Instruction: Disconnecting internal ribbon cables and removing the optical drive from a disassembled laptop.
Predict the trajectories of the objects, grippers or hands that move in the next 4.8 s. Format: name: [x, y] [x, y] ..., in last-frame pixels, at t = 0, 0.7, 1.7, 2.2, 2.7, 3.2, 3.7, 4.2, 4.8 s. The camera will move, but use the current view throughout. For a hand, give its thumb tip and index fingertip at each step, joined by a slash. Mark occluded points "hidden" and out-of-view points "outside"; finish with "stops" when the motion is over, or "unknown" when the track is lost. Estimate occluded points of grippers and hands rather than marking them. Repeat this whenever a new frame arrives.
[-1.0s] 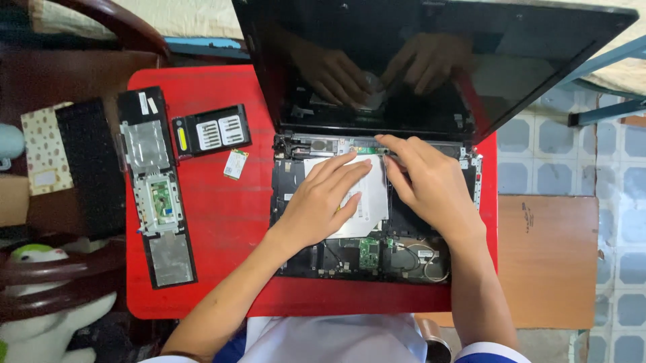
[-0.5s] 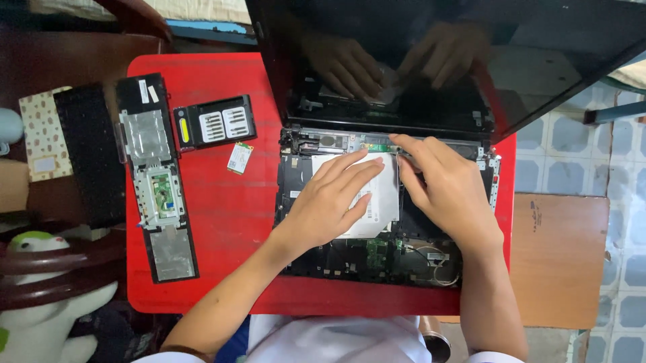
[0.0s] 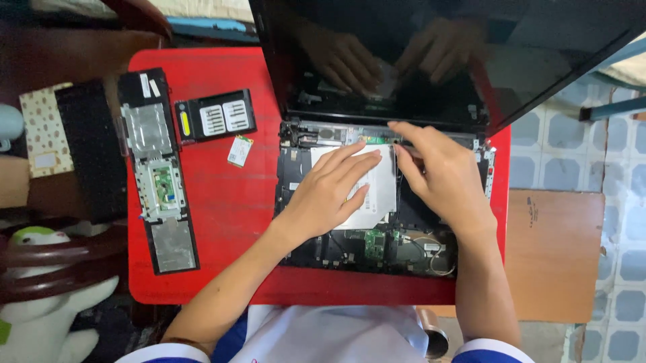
silver optical drive: [353, 188] [354, 189] [356, 191] [349, 177] [328, 162] [199, 192] [200, 180] [202, 175] [212, 180]
small silver screwdriver: hidden [417, 150] [441, 140] [440, 159] [435, 162] [426, 162] [428, 162] [429, 160] [422, 150]
left hand: [368, 185]/[378, 160] [380, 202]/[383, 162] [353, 230]/[357, 172] [355, 224]/[341, 166] [341, 215]/[307, 161] [236, 226]/[175, 203] [237, 214]/[183, 194] [247, 202]/[191, 185] [274, 179]/[203, 121]
right hand: [397, 146]/[389, 129] [400, 147]/[391, 125] [429, 129]/[426, 120] [426, 143]/[422, 134] [417, 149]/[414, 141] [409, 149]/[407, 141] [411, 147]/[409, 140] [411, 148]/[407, 140] [403, 148]/[403, 127]

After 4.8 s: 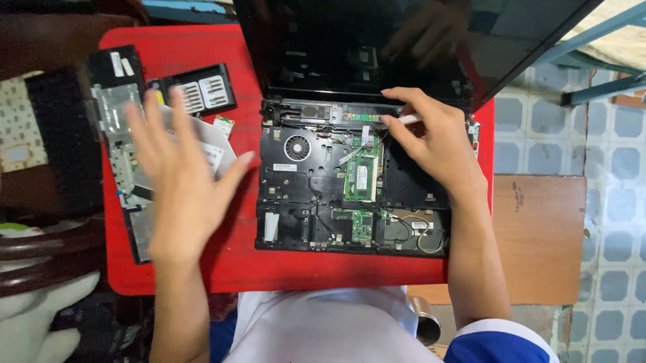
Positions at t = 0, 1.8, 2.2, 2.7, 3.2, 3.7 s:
partly disassembled black laptop: [363, 134] [365, 133] [358, 110] [358, 120] [356, 114] [355, 122]
small silver screwdriver: [406, 120] hidden hidden hidden hidden [484, 92]
left hand: [255, 154]/[177, 90] [240, 48]/[220, 63] [229, 81]/[215, 86] [259, 91]/[246, 88] [262, 95]/[252, 85] [258, 77]/[251, 50]
right hand: [387, 119]/[386, 97] [527, 46]/[535, 48] [510, 92]/[517, 95] [525, 69]/[536, 72] unknown

